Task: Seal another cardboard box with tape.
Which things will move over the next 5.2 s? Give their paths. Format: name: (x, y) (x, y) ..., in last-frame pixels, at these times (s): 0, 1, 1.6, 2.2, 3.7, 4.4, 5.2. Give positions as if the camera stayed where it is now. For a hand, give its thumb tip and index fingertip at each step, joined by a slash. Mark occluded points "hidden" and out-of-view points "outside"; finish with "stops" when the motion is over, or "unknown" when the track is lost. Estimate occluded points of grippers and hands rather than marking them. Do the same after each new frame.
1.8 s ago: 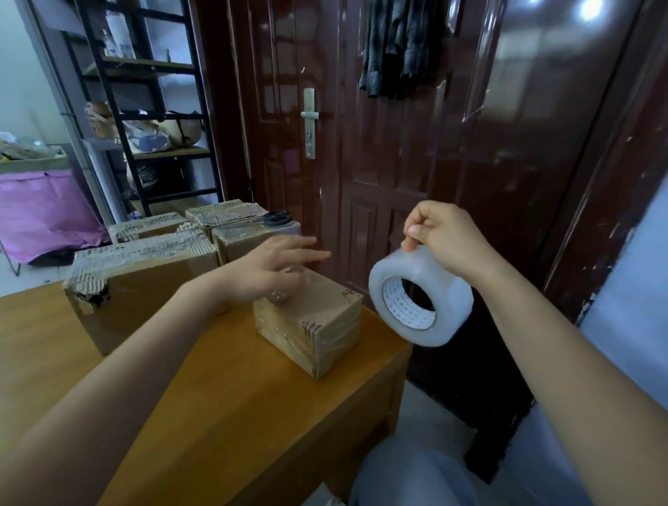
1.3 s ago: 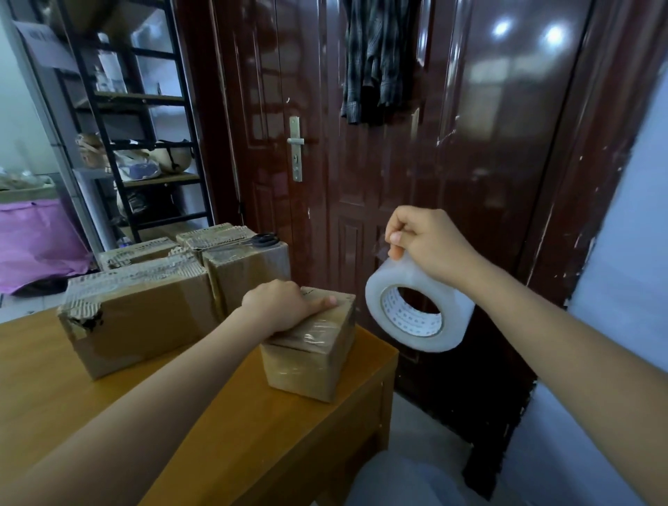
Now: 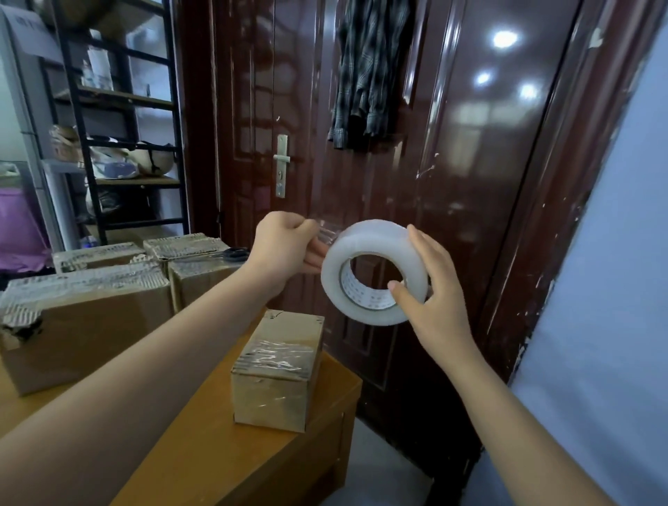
roll of clear packing tape: (374, 272) (420, 336) (408, 321) (406, 325) (345, 286) (302, 283) (346, 343)
small cardboard box: (278, 370) (278, 370) (278, 370) (278, 370) (266, 347) (239, 354) (237, 347)
left hand: (309, 223)/(318, 247) (242, 274)/(239, 292) (218, 295)/(213, 315) (219, 310)/(219, 328) (259, 269)/(260, 274) (274, 363)/(259, 336) (253, 348)/(267, 304)
right hand: (389, 285)/(409, 224) (435, 313)/(384, 288) (432, 314)/(398, 282) (429, 315)/(394, 288) (341, 256)/(297, 252) (313, 281)/(311, 233) (363, 341)/(312, 297)

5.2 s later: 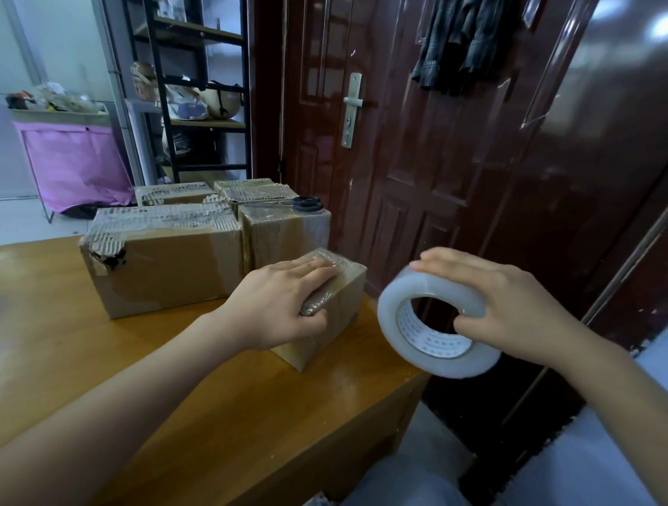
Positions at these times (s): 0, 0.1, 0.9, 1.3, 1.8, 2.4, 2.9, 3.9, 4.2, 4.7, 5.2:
roll of clear packing tape: (438, 321) (455, 337) (427, 288) (411, 274) (412, 277) (459, 340) (464, 337) (400, 324) (420, 272) (353, 220) (342, 217)
small cardboard box: (316, 309) (318, 309) (320, 301) (316, 308) (321, 313) (330, 309) (328, 299) (319, 309) (331, 308) (325, 292) (319, 298)
left hand: (331, 311)/(343, 262) (330, 311)/(343, 262) (312, 276)/(329, 255) (326, 270)/(338, 262) (353, 295)/(352, 250) (354, 295)/(352, 258) (341, 272)/(344, 252) (356, 317)/(332, 264) (349, 284)/(353, 269) (343, 276)/(330, 252) (343, 283)/(322, 240)
right hand: (456, 321)/(405, 262) (467, 328)/(406, 277) (432, 274)/(375, 221) (395, 240)/(412, 219) (420, 289)/(462, 229) (473, 333)/(419, 271) (471, 322)/(411, 267) (407, 312)/(368, 258) (401, 249)/(367, 199) (346, 143)/(344, 170) (343, 231)/(371, 186)

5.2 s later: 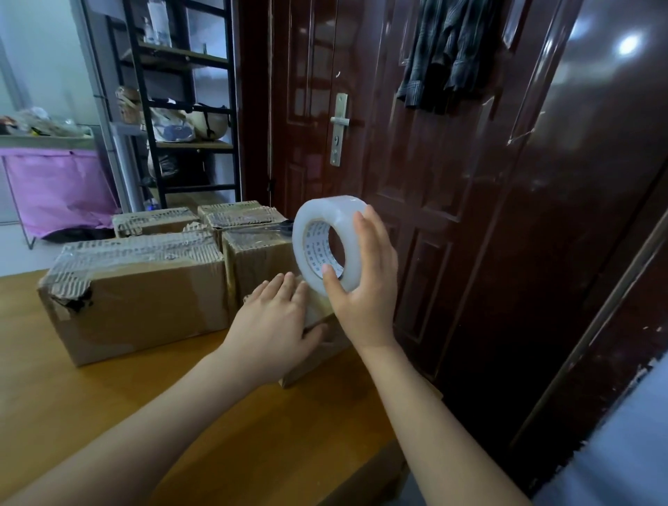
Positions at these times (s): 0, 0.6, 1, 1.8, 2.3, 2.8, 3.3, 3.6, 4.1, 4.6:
roll of clear packing tape: (331, 245) (424, 371) (450, 370) (397, 351) (362, 250) (332, 239) (397, 311) (474, 434) (428, 376) (419, 366)
small cardboard box: (308, 336) (314, 326) (314, 321) (303, 333) (314, 319) (304, 325) (307, 318) (312, 321) (310, 325) (322, 331)
left hand: (334, 316)/(310, 268) (330, 315)/(303, 271) (317, 287)/(299, 297) (322, 337)/(302, 294) (309, 284)/(313, 263) (327, 320)/(310, 276) (324, 312)/(307, 265) (325, 312)/(309, 266) (306, 286)/(294, 315) (363, 336)/(336, 302)
right hand: (333, 260)/(361, 212) (427, 363)/(374, 292) (441, 355)/(381, 304) (391, 338)/(343, 283) (327, 168)/(334, 188) (328, 258)/(349, 209) (396, 299)/(364, 231) (457, 409)/(390, 362) (411, 357)/(354, 319) (402, 346)/(349, 317)

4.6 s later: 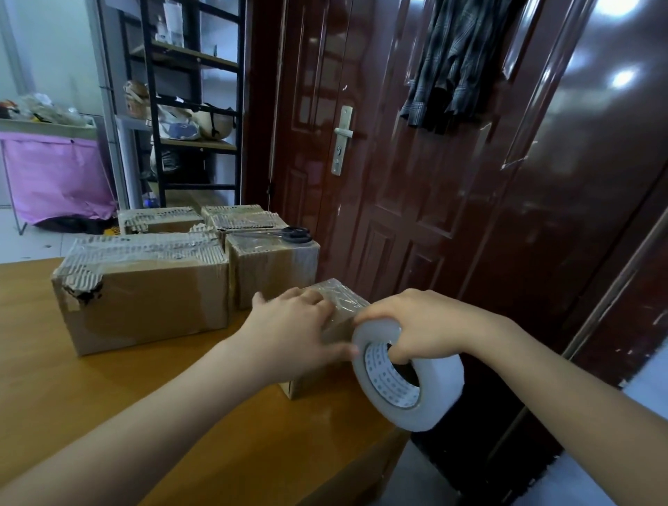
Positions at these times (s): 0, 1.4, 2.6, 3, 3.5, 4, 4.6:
roll of clear packing tape: (407, 373) (351, 258) (402, 378) (407, 357) (361, 267) (337, 253) (388, 329)
left hand: (357, 342)/(333, 309) (332, 319)/(308, 279) (307, 292)/(308, 284) (334, 339)/(302, 316) (309, 297)/(313, 294) (322, 327)/(302, 298) (327, 325)/(300, 292)
right hand: (393, 354)/(344, 324) (344, 278)/(361, 223) (391, 366)/(343, 317) (396, 343)/(393, 305) (334, 176)/(345, 206) (340, 265)/(359, 220) (392, 322)/(378, 252)

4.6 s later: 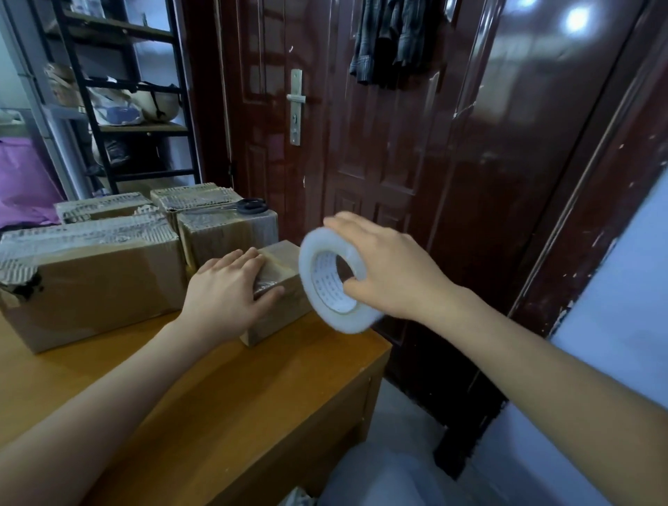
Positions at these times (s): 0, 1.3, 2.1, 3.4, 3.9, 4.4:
roll of clear packing tape: (342, 280) (349, 315) (287, 219) (402, 343) (357, 326) (357, 318)
left hand: (285, 285)/(259, 261) (279, 304)/(258, 254) (288, 279)/(261, 268) (276, 262)/(251, 243) (251, 260)/(244, 253) (279, 282)/(252, 274)
right hand: (345, 272)/(323, 206) (336, 300)/(294, 276) (291, 167)/(281, 159) (386, 336)/(336, 293) (342, 312)/(300, 281) (345, 307)/(307, 267)

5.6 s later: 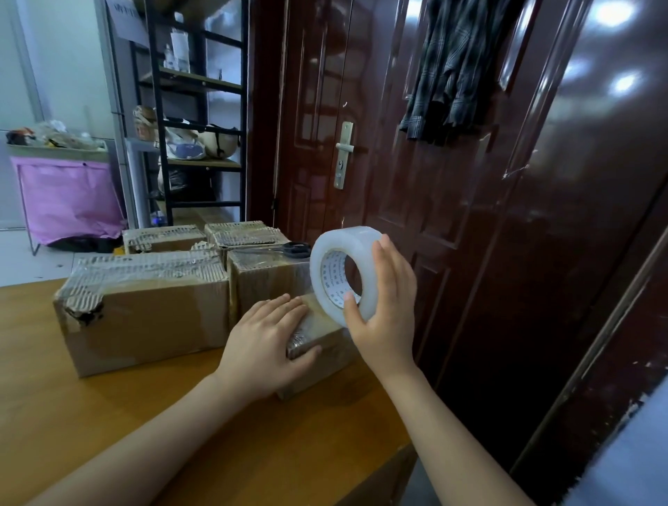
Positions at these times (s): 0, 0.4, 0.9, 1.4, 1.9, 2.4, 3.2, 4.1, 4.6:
roll of clear packing tape: (349, 275) (351, 279) (469, 462) (400, 395) (400, 381) (357, 288) (345, 276) (443, 434) (419, 416)
small cardboard box: (313, 347) (317, 345) (316, 343) (300, 346) (305, 348) (304, 350) (303, 346) (310, 339) (315, 372)
left hand: (319, 349)/(301, 317) (320, 348)/(300, 318) (324, 340)/(304, 303) (287, 308)/(287, 326) (322, 330)/(284, 319) (310, 311)/(308, 292) (326, 335)/(305, 286) (319, 313)/(292, 312) (354, 376)/(321, 329)
right hand: (352, 286)/(379, 237) (350, 300)/(358, 238) (462, 449)/(390, 388) (388, 383)/(334, 347) (388, 368)/(338, 325) (329, 226)/(329, 235) (332, 291)/(359, 246) (425, 417)/(368, 365) (403, 401)/(350, 355)

